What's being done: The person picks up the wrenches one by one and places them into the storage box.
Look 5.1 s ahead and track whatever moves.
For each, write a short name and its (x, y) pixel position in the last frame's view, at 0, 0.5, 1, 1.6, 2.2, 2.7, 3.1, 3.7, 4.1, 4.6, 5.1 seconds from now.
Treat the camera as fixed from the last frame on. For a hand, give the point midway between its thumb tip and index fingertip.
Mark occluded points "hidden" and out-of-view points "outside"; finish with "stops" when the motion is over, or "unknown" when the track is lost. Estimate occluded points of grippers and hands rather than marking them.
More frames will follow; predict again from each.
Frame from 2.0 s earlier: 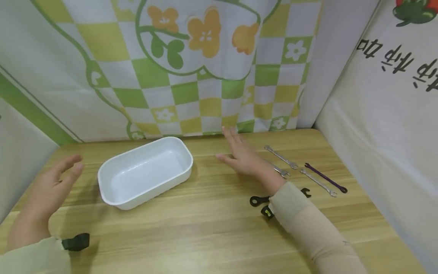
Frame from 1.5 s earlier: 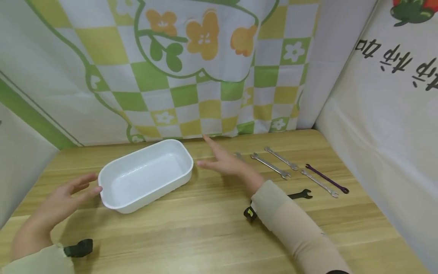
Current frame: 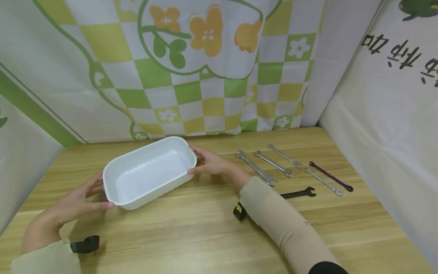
white plastic storage box: (150, 173) (154, 172) (162, 173) (170, 175) (178, 177) (184, 181) stops
left hand: (108, 183) (112, 182) (119, 182) (126, 182) (134, 182) (140, 180) (141, 180) (133, 169) (132, 171) (136, 178) (137, 183)
right hand: (183, 157) (187, 158) (195, 162) (202, 168) (210, 174) (218, 181) (219, 182) (228, 181) (259, 180) (267, 190) (267, 196)

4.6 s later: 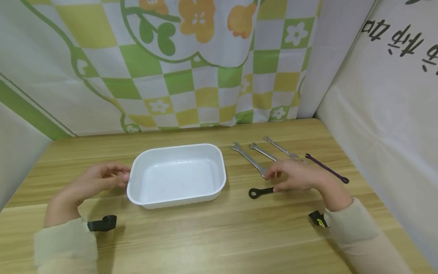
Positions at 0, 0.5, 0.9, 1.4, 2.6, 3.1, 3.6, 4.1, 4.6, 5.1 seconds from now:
black combination wrench: (279, 189) (279, 189) (279, 188) (279, 184) (270, 166) (262, 160) (241, 159) (215, 164) (195, 169) (183, 173)
right hand: (262, 184) (262, 190) (264, 190) (266, 188) (256, 168) (247, 162) (227, 162) (203, 166) (186, 171) (174, 175)

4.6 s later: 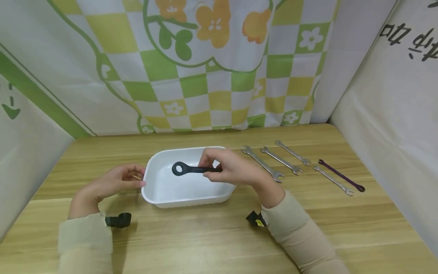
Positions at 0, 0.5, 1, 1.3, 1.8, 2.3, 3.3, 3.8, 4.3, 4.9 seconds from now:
black combination wrench: (208, 170) (196, 173) (196, 183) (194, 188) (194, 193) stops
right hand: (198, 172) (187, 175) (186, 184) (183, 188) (182, 193) (184, 194) (188, 193) (195, 178) (219, 158) (250, 142)

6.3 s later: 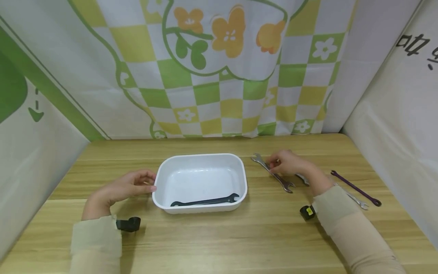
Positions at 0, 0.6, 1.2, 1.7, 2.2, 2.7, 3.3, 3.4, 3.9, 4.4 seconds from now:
right hand: (260, 167) (259, 170) (258, 172) (260, 176) stops

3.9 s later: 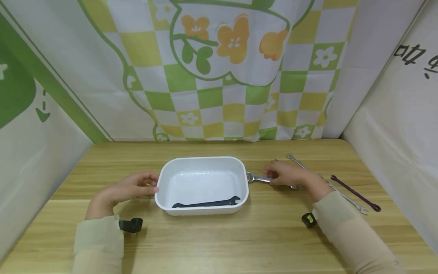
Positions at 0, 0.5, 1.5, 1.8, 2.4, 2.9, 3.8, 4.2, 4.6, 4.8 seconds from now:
large silver wrench: (273, 181) (274, 181) (273, 169) (269, 165) (253, 166) (236, 170) (211, 180) (210, 184) (210, 188) (212, 191)
right hand: (262, 181) (263, 180) (261, 168) (257, 164) (241, 165) (226, 170) (202, 179) (200, 184) (202, 188) (202, 190)

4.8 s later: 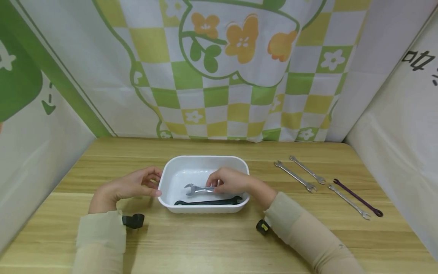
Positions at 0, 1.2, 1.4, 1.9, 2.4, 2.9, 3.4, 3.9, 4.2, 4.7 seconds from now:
right hand: (205, 189) (207, 193) (207, 193) (209, 186) (230, 167) (255, 156) (279, 150) (282, 159) (283, 163) (282, 170)

